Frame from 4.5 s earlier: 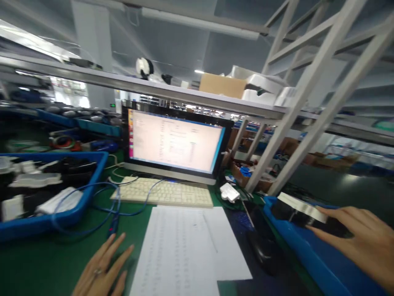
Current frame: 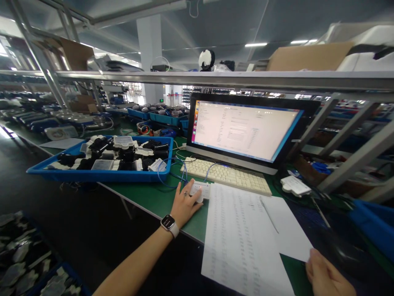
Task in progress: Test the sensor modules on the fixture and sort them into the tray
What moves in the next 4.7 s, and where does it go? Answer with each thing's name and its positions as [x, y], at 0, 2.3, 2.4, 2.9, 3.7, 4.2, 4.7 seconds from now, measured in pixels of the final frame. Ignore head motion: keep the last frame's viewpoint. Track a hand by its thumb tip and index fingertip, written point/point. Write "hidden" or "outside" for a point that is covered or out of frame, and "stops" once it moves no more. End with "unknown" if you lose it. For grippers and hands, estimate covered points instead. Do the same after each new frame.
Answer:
blue cable with test probe: [184, 178] [184, 178] [184, 178] [185, 178] [191, 169] [198, 178] [197, 181]
left hand: [201, 203]/[201, 191] [201, 202]/[202, 192] [198, 200]/[200, 189] [188, 182]/[184, 182] [190, 177]/[189, 174] [196, 182]/[195, 176] [196, 185]/[195, 179]
right hand: [307, 251]/[306, 266] [310, 250]/[312, 272] [311, 251]/[315, 274] [311, 250]/[312, 272] [311, 251]/[307, 265] [311, 250]/[311, 270] [328, 252]/[324, 271]

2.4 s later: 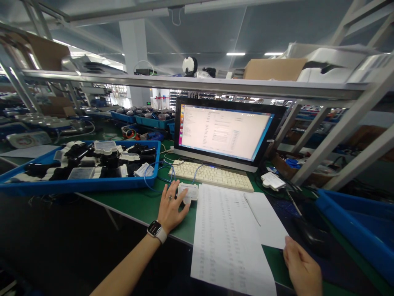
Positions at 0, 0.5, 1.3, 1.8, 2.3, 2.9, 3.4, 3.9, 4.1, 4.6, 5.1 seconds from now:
blue cable with test probe: [172, 180] [173, 181] [178, 171] [184, 180] [183, 184] stops
left hand: [187, 203]/[188, 191] [176, 185]/[173, 185] [178, 180]/[177, 178] [184, 184]/[183, 178] [184, 188]/[182, 182] stops
right hand: [287, 238]/[291, 259] [287, 237]/[289, 257] [287, 238]/[285, 252] [286, 237]/[287, 256] [299, 237]/[298, 254] [299, 229]/[299, 218] stops

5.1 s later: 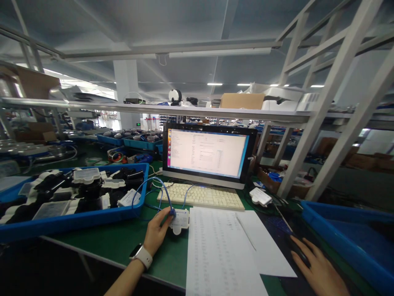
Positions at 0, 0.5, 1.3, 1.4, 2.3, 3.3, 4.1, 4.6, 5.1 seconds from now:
blue cable with test probe: [172, 212] [173, 212] [161, 212] [161, 212] [164, 218] stops
white pen: [246, 234] [246, 234] [246, 234] [246, 234] [254, 230] [250, 228] [250, 228] [251, 228] [257, 229]
left hand: [170, 217]/[172, 209] [170, 217]/[172, 209] [161, 212]/[160, 209] [161, 212]/[161, 209] [191, 257]/[196, 246] [194, 262]/[188, 257] stops
right hand: [295, 250]/[291, 238] [294, 250]/[291, 237] [270, 236]/[269, 234] [255, 232]/[258, 236] [240, 224]/[239, 225] [237, 227]/[242, 233] [238, 227]/[243, 234] [239, 226]/[244, 234] [243, 226]/[248, 233]

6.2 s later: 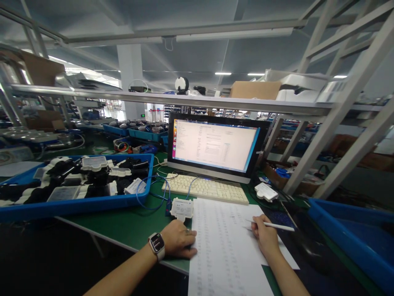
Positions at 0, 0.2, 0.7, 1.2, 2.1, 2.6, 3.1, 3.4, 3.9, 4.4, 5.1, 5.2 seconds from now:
white pen: [272, 225] [272, 224] [272, 225] [275, 225] [260, 222] [263, 222] [262, 222] [264, 222] [263, 222] [263, 222] [259, 222] [253, 223]
right hand: [252, 215]/[258, 225] [252, 215]/[258, 226] [252, 216]/[259, 226] [255, 216]/[260, 225] [247, 220]/[252, 226] [248, 220]/[253, 227] [249, 220]/[254, 227] [250, 220]/[255, 228] [250, 220]/[254, 227] [250, 220]/[255, 228] [258, 214]/[266, 227] [259, 215]/[268, 228]

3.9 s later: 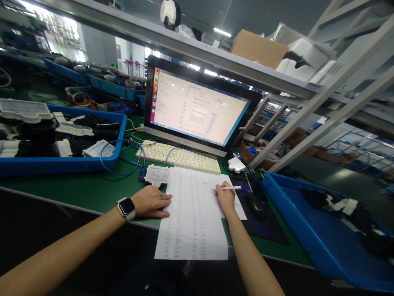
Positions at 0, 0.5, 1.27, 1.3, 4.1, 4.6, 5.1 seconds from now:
black and white sensor module: [315, 198] [315, 198] [315, 198] [315, 198] [323, 192] [312, 191] [269, 158]
white pen: [228, 188] [228, 188] [225, 188] [219, 189] stops
right hand: [218, 187]/[221, 192] [218, 187]/[222, 193] [226, 182]/[230, 192] [227, 183]/[232, 193] [324, 197]/[329, 192] [315, 192]/[319, 192] [271, 167]/[273, 155]

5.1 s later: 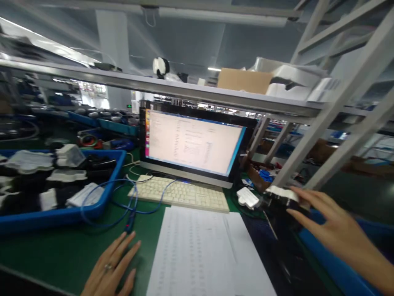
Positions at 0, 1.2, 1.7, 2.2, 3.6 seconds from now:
black and white sensor module: [282, 201] [142, 234] stops
left hand: [131, 272]/[139, 248] [140, 251]/[143, 237] stops

